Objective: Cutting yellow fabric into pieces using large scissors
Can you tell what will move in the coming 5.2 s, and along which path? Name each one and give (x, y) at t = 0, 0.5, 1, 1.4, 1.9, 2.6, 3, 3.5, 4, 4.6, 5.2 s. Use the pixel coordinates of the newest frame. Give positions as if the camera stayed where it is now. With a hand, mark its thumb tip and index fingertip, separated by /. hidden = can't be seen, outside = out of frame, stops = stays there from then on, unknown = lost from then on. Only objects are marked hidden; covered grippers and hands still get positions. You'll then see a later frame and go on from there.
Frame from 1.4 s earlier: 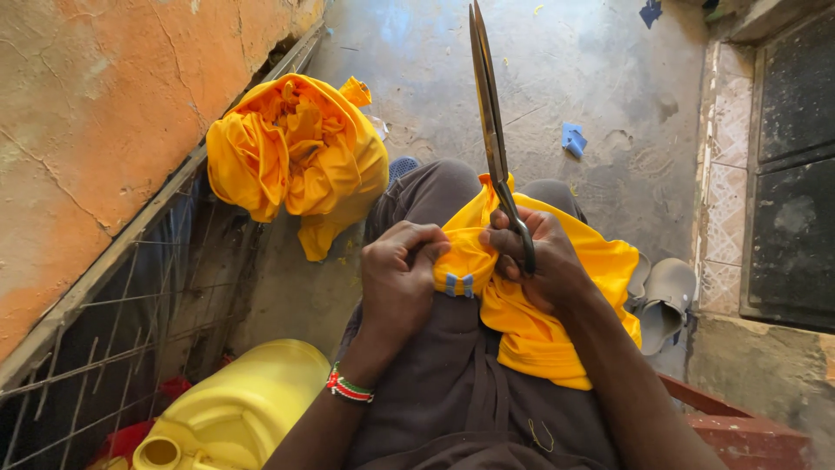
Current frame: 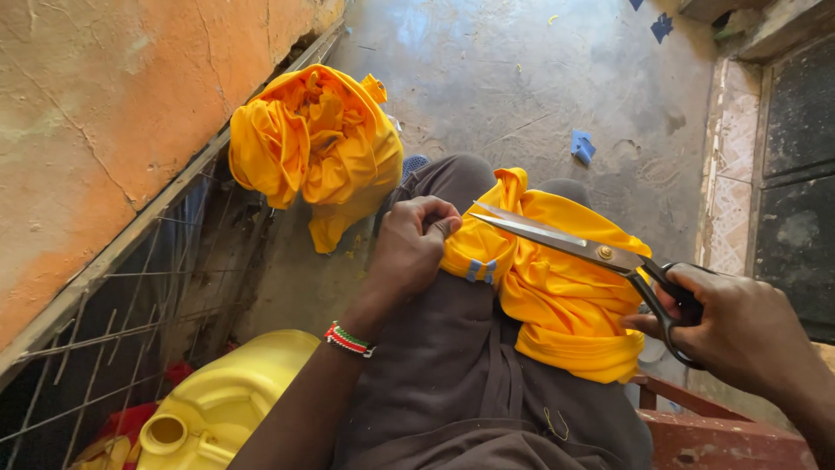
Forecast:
large black-handled scissors: (600, 253) (612, 251) (624, 241) (622, 245) (606, 248) (609, 249) (592, 198) (552, 164) (545, 216) (585, 265) (569, 248)
yellow garment with blue-striped cuff: (555, 277) (558, 278) (557, 276) (553, 276) (550, 276) (551, 278) (547, 270) (534, 283) (543, 273) (552, 271) (551, 261)
left hand: (455, 222)/(459, 227) (467, 230)/(475, 230) (477, 232)/(484, 207) (470, 212)/(473, 215) (457, 205)/(461, 204) (477, 198)/(477, 199) (381, 195)/(387, 193) (476, 249)/(503, 267) (494, 234)/(480, 203) (516, 236)/(498, 177) (514, 230)/(498, 180)
right hand: (631, 325)/(681, 313) (641, 324)/(700, 316) (649, 314)/(702, 307) (645, 316)/(708, 312) (635, 308)/(708, 303) (703, 285)/(707, 281) (600, 280)/(649, 269) (507, 257)/(546, 262) (550, 313)/(578, 309) (590, 353)/(639, 345) (568, 329)/(597, 321)

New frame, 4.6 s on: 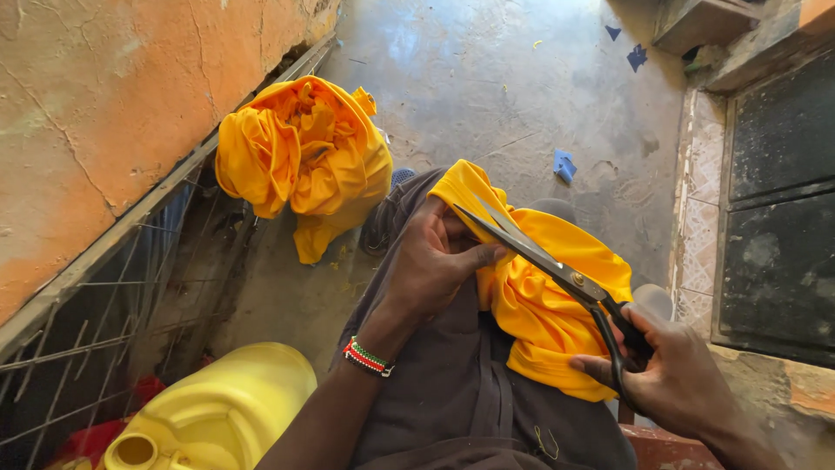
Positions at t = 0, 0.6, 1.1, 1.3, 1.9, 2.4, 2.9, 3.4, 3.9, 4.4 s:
large black-handled scissors: (571, 279) (556, 263) (562, 283) (564, 284) (570, 280) (564, 283) (578, 290) (573, 282) stops
left hand: (509, 250)/(491, 192) (506, 245)/(491, 195) (520, 245)/(497, 200) (515, 242)/(486, 201) (511, 236)/(504, 206) (524, 254)/(506, 210) (516, 242)/(502, 199) (518, 245)/(505, 204) (522, 245)/(509, 209) (507, 241)/(498, 202)
right hand: (576, 366)/(622, 358) (554, 342)/(582, 334) (562, 366)/(620, 355) (560, 369)/(612, 355) (574, 357)/(621, 359) (562, 370)/(614, 357) (576, 376)/(632, 361) (571, 361)/(608, 357) (567, 365)/(626, 355) (568, 371)/(630, 360)

